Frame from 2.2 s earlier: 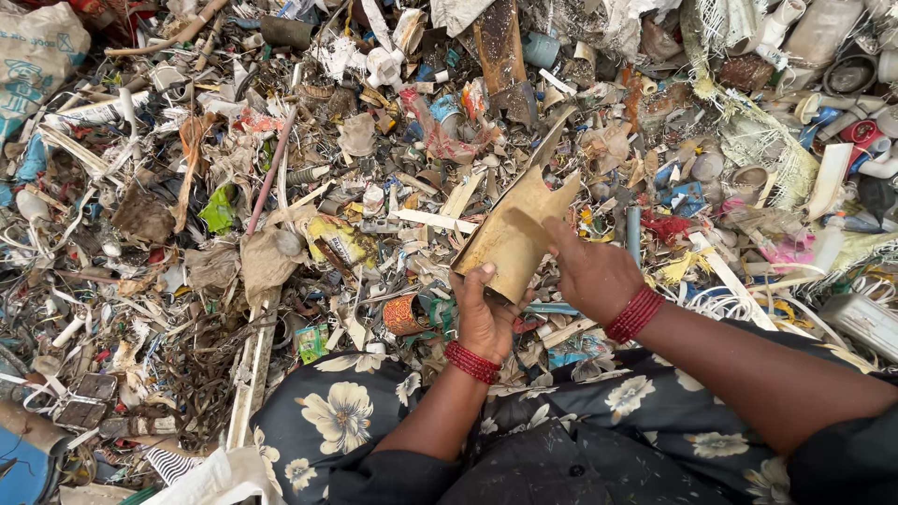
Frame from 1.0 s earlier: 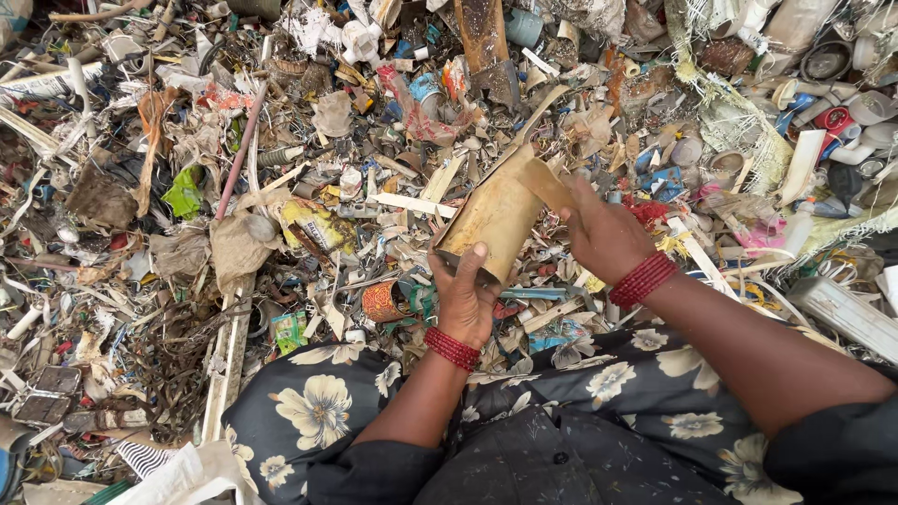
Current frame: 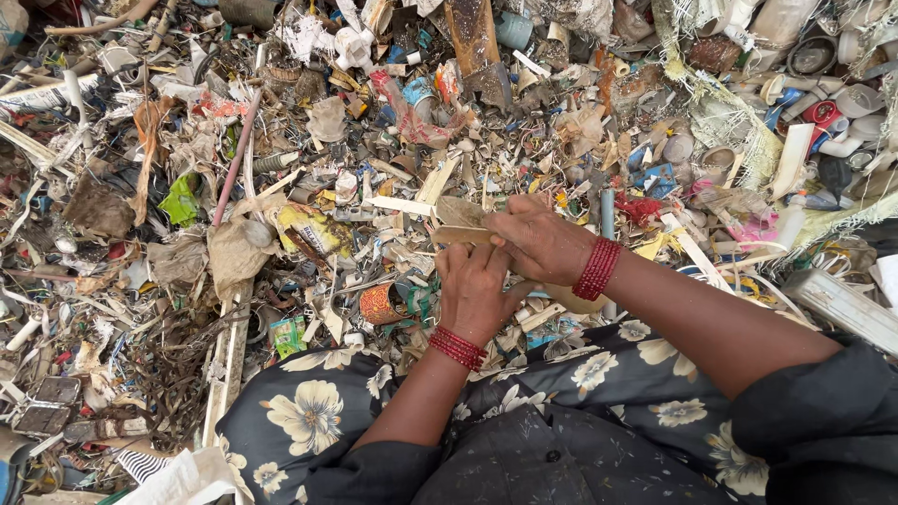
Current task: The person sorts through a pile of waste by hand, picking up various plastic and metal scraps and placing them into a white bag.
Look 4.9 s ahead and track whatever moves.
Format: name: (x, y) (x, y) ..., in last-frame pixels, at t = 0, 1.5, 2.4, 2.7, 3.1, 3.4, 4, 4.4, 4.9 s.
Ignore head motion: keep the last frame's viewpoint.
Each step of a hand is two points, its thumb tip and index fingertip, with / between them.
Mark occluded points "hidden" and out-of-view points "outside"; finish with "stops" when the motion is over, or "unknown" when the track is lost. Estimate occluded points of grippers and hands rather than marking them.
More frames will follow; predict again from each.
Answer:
broken beige plastic pipe piece: (522, 267) (520, 213) (485, 229) (486, 244) (494, 231) (495, 239) (484, 235) (490, 241) (486, 244)
flat tan scraper blade: (463, 215) (559, 142) (541, 158) (507, 197) (519, 166) (527, 164) (508, 203) (498, 220) (518, 190)
left hand: (531, 289)/(505, 248) (506, 248)/(509, 274) (467, 251)/(483, 241) (483, 257)/(498, 247) (486, 256)/(500, 250) (462, 246)/(492, 239) (448, 244)/(480, 227) (476, 258)/(496, 251) (523, 282)/(517, 267)
right hand: (498, 237)/(488, 221) (573, 171)/(566, 156) (571, 204)/(554, 159) (551, 230)/(518, 190) (546, 217)/(524, 178) (558, 217)/(534, 176) (550, 234)/(523, 198) (549, 233)/(526, 198) (550, 241)/(528, 201)

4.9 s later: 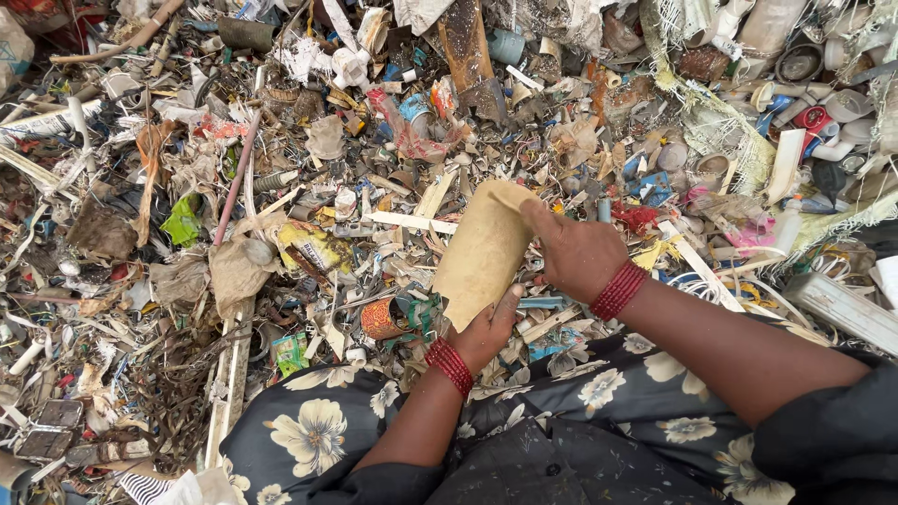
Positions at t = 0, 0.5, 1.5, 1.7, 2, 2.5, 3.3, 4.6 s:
broken beige plastic pipe piece: (481, 255) (493, 241) (483, 246) (479, 250) (481, 243) (484, 255) (474, 259) (474, 242)
flat tan scraper blade: (511, 201) (486, 245) (516, 185) (495, 216) (527, 189) (534, 164) (553, 162) (474, 257)
left hand: (519, 292)/(514, 277) (512, 302)/(511, 285) (497, 286)/(505, 276) (468, 273)/(481, 259) (447, 264)/(472, 254) (417, 252)/(476, 237) (513, 281)/(493, 242) (441, 259)/(456, 248)
right hand: (545, 250)/(521, 212) (535, 261)/(507, 227) (547, 232)/(535, 199) (539, 246)/(526, 221) (555, 235)/(541, 198) (550, 192)/(551, 183) (547, 193)/(545, 175) (519, 269)/(499, 241)

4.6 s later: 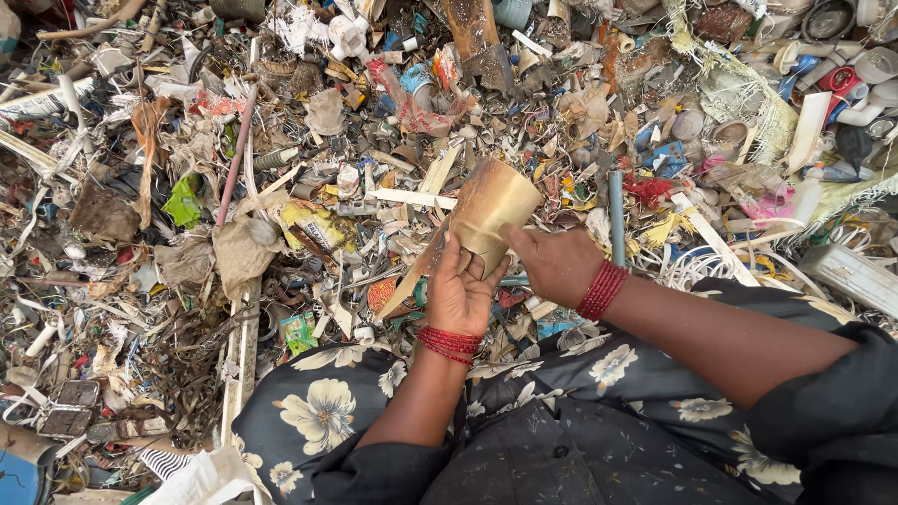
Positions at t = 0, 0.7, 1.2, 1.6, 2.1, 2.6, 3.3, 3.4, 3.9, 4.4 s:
broken beige plastic pipe piece: (484, 217) (482, 208) (481, 216) (470, 225) (458, 235) (463, 235) (499, 228) (496, 228) (482, 226) (463, 214)
flat tan scraper blade: (484, 233) (493, 234) (487, 248) (508, 199) (497, 226) (536, 167) (592, 108) (579, 118) (582, 128) (583, 129)
left hand: (450, 235)/(466, 224) (437, 236)/(458, 223) (447, 234)/(471, 226) (462, 240)/(472, 228) (494, 249)/(479, 226) (494, 251)/(479, 226) (481, 243)/(493, 228) (483, 245)/(490, 231) (469, 229)/(471, 221) (484, 251)/(486, 224)
right hand: (531, 245)/(509, 216) (529, 240)/(518, 218) (539, 260)/(515, 230) (537, 232)/(534, 211) (535, 239)/(533, 216) (552, 196)/(562, 187) (590, 142)/(594, 140) (585, 145)/(590, 145) (578, 154)/(587, 148) (577, 158)/(563, 158)

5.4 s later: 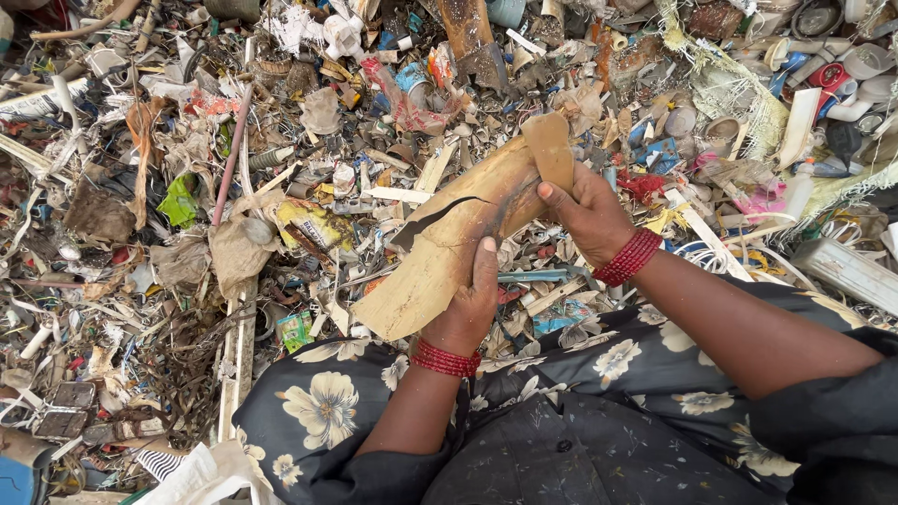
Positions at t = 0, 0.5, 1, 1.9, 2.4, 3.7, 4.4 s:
broken beige plastic pipe piece: (463, 227) (456, 221) (468, 230) (477, 225) (481, 228) (477, 245) (476, 249)
flat tan scraper blade: (550, 150) (554, 137) (475, 238) (472, 229) (487, 234) (512, 210) (538, 182)
left hand: (487, 243)/(479, 224) (462, 222)/(470, 199) (456, 235)/(485, 212) (466, 237)/(492, 221) (464, 232)/(492, 216) (508, 265)/(494, 229) (509, 269)/(498, 238)
right hand: (544, 184)/(534, 164) (563, 164)/(566, 162) (526, 252)/(499, 204) (525, 249)/(498, 197) (529, 250)/(509, 200) (543, 246)/(523, 193) (556, 236)/(536, 175)

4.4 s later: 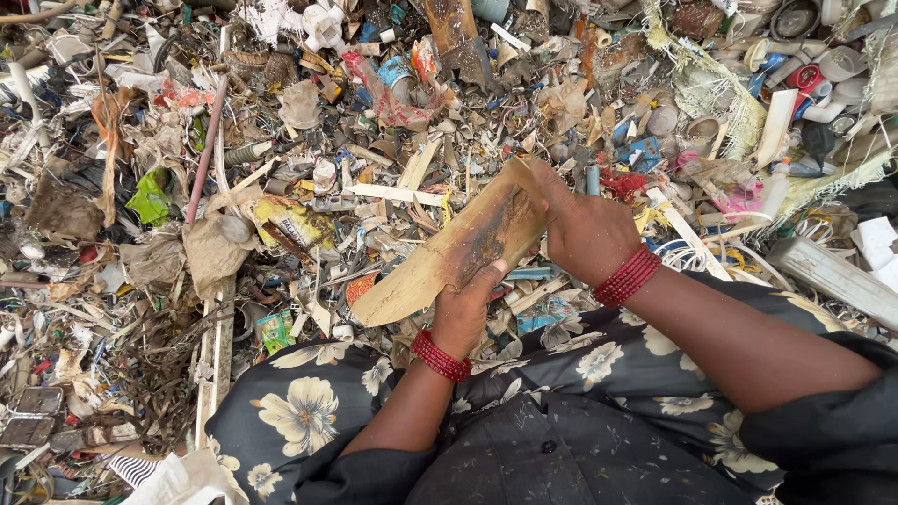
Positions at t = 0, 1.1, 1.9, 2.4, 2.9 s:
flat tan scraper blade: (525, 178) (489, 221) (444, 298) (499, 184) (513, 181)
left hand: (496, 265)/(485, 234) (503, 266)/(501, 239) (519, 260)/(506, 235) (511, 262)/(504, 234) (500, 256)/(494, 230)
right hand: (543, 232)/(523, 170) (527, 259)/(498, 207) (497, 314)/(461, 268) (537, 228)/(506, 175) (548, 212)/(530, 155)

